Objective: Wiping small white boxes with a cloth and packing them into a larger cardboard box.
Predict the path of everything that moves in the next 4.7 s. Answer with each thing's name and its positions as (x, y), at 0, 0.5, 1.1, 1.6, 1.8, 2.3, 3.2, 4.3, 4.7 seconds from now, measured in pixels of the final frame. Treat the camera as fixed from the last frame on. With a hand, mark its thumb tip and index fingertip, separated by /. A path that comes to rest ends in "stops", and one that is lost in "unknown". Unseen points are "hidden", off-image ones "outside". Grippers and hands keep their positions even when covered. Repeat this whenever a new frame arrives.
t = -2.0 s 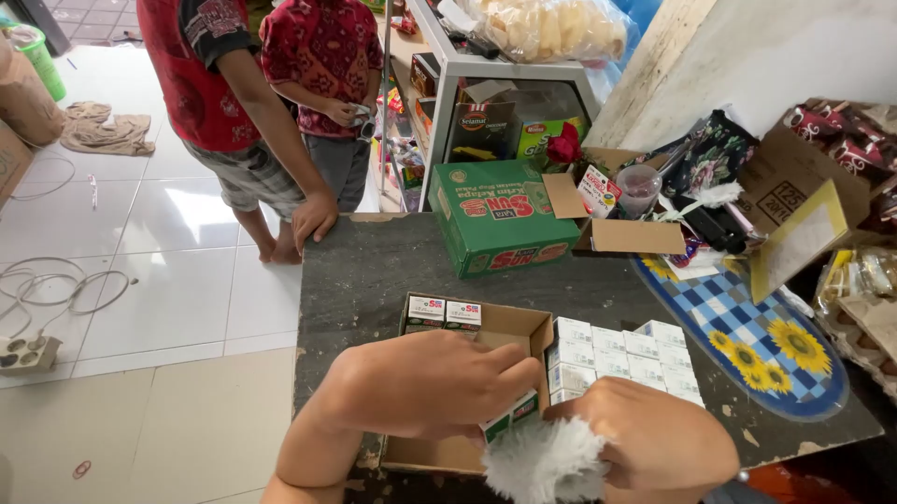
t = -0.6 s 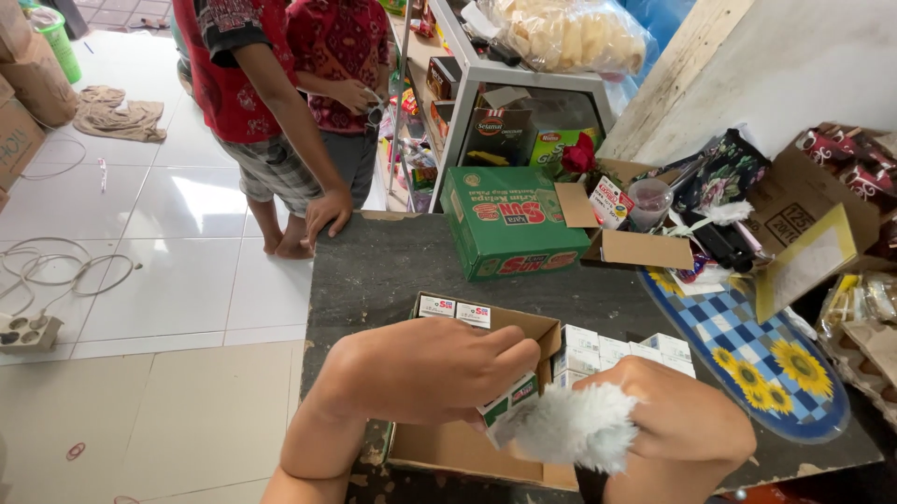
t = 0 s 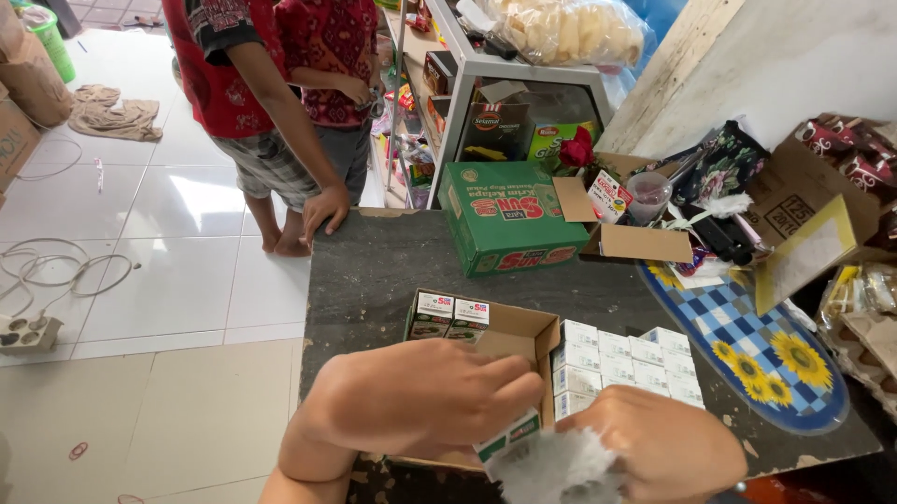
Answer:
fluffy white cloth: (554, 468) (529, 472) (565, 458) (579, 445) (551, 458) (560, 461) (612, 413) (675, 361) (619, 401)
small white and green carton: (509, 437) (520, 418) (510, 412) (515, 412) (520, 405) (520, 404) (526, 415) (579, 362) (539, 370)
left hand: (496, 458)/(506, 410) (500, 398)/(508, 389) (473, 419)/(500, 385) (481, 444)/(510, 386) (483, 431)/(515, 381) (482, 435)/(519, 378) (498, 385)/(522, 384) (598, 422)/(576, 326) (557, 402)/(555, 344)
right hand: (557, 473)/(559, 489) (560, 471)/(551, 476) (566, 467)/(573, 484) (567, 444)/(578, 456) (535, 475)/(543, 483) (559, 480)/(557, 464) (588, 455)/(609, 382) (619, 413)/(677, 350) (646, 438)/(597, 347)

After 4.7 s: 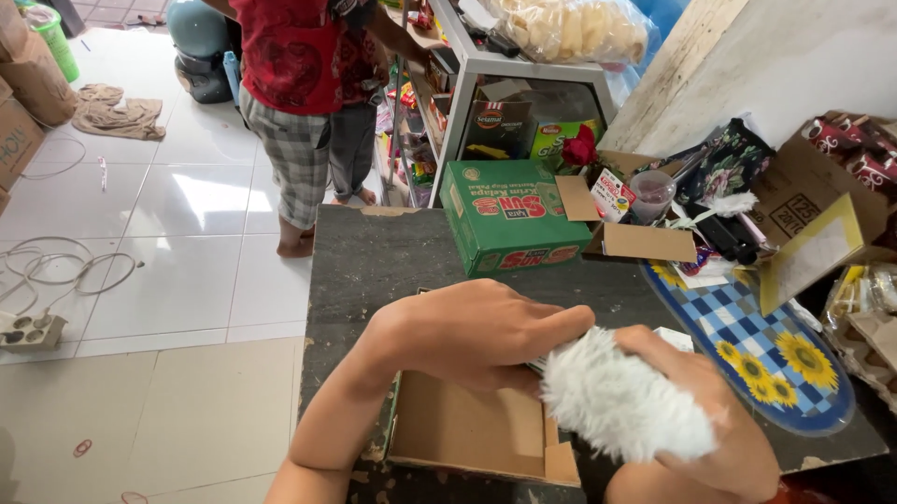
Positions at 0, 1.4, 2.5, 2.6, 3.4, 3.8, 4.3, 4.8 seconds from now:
fluffy white cloth: (621, 399) (613, 411) (596, 439) (606, 412) (611, 423) (612, 436) (607, 427) (596, 390)
small white and green carton: (541, 367) (530, 420) (522, 419) (525, 421) (532, 418) (530, 424) (528, 424) (527, 418)
left hand: (559, 399)/(557, 341) (506, 415)/(501, 389) (504, 414)/(501, 391) (504, 415)/(503, 388) (513, 421)/(510, 389) (518, 438)/(509, 396) (512, 432)/(511, 395) (504, 409)/(505, 378)
right hand: (649, 435)/(599, 345) (622, 409)/(577, 395) (603, 493)/(568, 411) (623, 440)/(578, 392) (611, 483)/(597, 361) (604, 480)/(600, 423) (614, 470)/(611, 368) (659, 420)/(591, 355)

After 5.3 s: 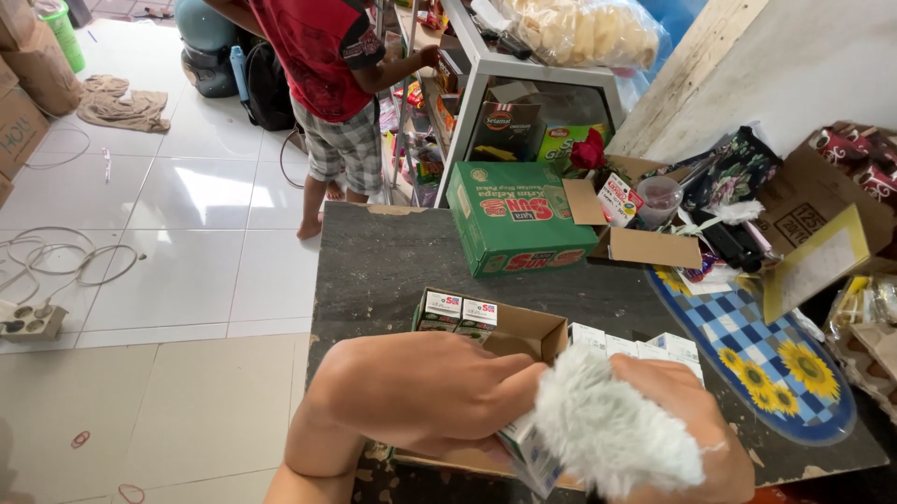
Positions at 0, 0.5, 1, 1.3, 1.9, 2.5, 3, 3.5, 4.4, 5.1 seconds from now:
fluffy white cloth: (610, 424) (592, 436) (584, 445) (593, 414) (582, 416) (582, 434) (562, 450) (593, 429) (596, 410) (601, 409)
small white and green carton: (528, 451) (513, 413) (511, 428) (523, 440) (511, 410) (506, 418) (508, 413) (510, 408) (524, 436) (525, 433)
left hand: (517, 450)/(499, 407) (490, 403)/(498, 388) (511, 449)/(517, 398) (509, 436)/(541, 368) (511, 406)/(521, 364) (514, 424)/(527, 375) (503, 399)/(506, 379) (516, 425)/(505, 378) (501, 422)/(534, 366) (506, 414)/(509, 384)
right hand: (593, 474)/(599, 422) (618, 472)/(583, 418) (573, 435)/(577, 426) (628, 418)/(594, 415) (624, 432)/(596, 421) (588, 425)/(611, 433) (575, 497)/(574, 452) (660, 427)/(607, 432) (688, 433)/(618, 427) (642, 436)/(603, 415)

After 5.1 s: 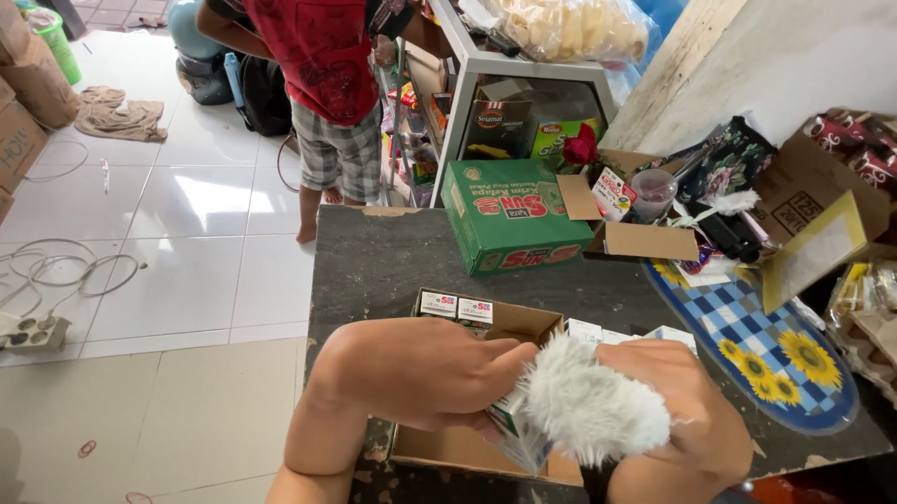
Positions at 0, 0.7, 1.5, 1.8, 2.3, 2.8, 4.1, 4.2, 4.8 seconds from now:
fluffy white cloth: (589, 402) (583, 421) (582, 436) (560, 454) (578, 435) (570, 450) (577, 473) (588, 465) (564, 482)
small white and green carton: (516, 428) (508, 433) (500, 433) (496, 421) (499, 432) (500, 425) (522, 435) (522, 434) (517, 462)
left hand: (497, 409)/(499, 380) (492, 416)/(505, 388) (486, 407)/(486, 399) (480, 411)/(489, 397) (470, 399)/(489, 398) (511, 444)/(500, 402) (504, 446)/(514, 408) (495, 437)/(511, 406) (498, 470)/(515, 425)
right hand: (628, 427)/(592, 408) (617, 411)/(604, 421) (593, 433)/(590, 424) outside/(569, 461) (603, 421)/(591, 428) (573, 433)/(582, 434) outside/(620, 480) (641, 484)/(673, 445) (586, 497)/(625, 470)

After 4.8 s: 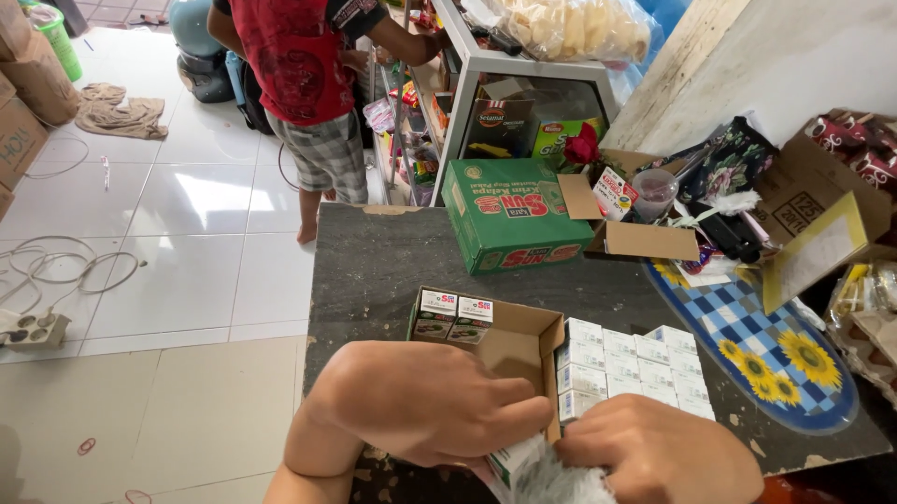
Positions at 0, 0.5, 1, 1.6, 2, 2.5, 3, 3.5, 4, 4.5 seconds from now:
fluffy white cloth: (563, 482) (570, 472) (589, 466) (561, 475) (556, 473) (562, 476) (595, 463) (586, 465) (567, 482) (590, 474)
small white and green carton: (517, 462) (515, 415) (518, 426) (518, 436) (516, 441) (518, 461) (527, 427) (527, 429) (523, 462) (538, 432)
left hand: (498, 470)/(515, 425) (489, 400)/(492, 387) (484, 401)/(485, 394) (495, 450)/(509, 407) (500, 459)/(510, 414) (501, 479)/(513, 427) (503, 433)/(509, 394) (503, 441)/(516, 396) (504, 476)/(519, 422) (513, 449)/(521, 402)
right hand: (586, 497)/(625, 470) (570, 497)/(625, 478) (619, 483)/(666, 435) (576, 489)/(622, 468) (573, 496)/(618, 470) outside/(601, 494) (634, 489)/(678, 443) (611, 445)/(663, 442) (574, 493)/(623, 470) (582, 476)/(585, 472)

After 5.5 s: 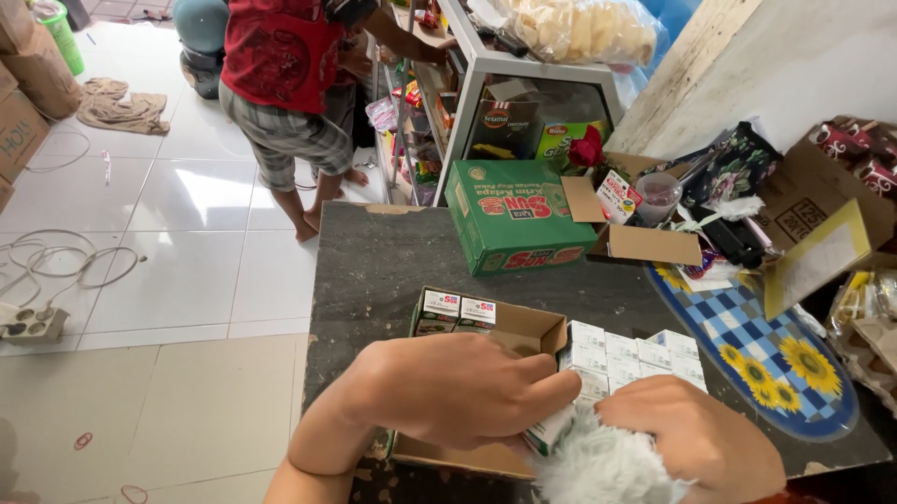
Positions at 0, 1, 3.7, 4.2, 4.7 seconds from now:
fluffy white cloth: (603, 463) (581, 459) hidden (726, 442) (737, 386)
small white and green carton: (549, 428) (521, 438) (597, 414) (609, 396) (579, 358)
left hand: (534, 419)/(533, 404) (527, 471)/(522, 405) (595, 475)/(625, 381) (610, 434)/(636, 344) (558, 383)/(608, 319)
right hand: (653, 486)/(674, 435) (611, 468)/(581, 456) unknown

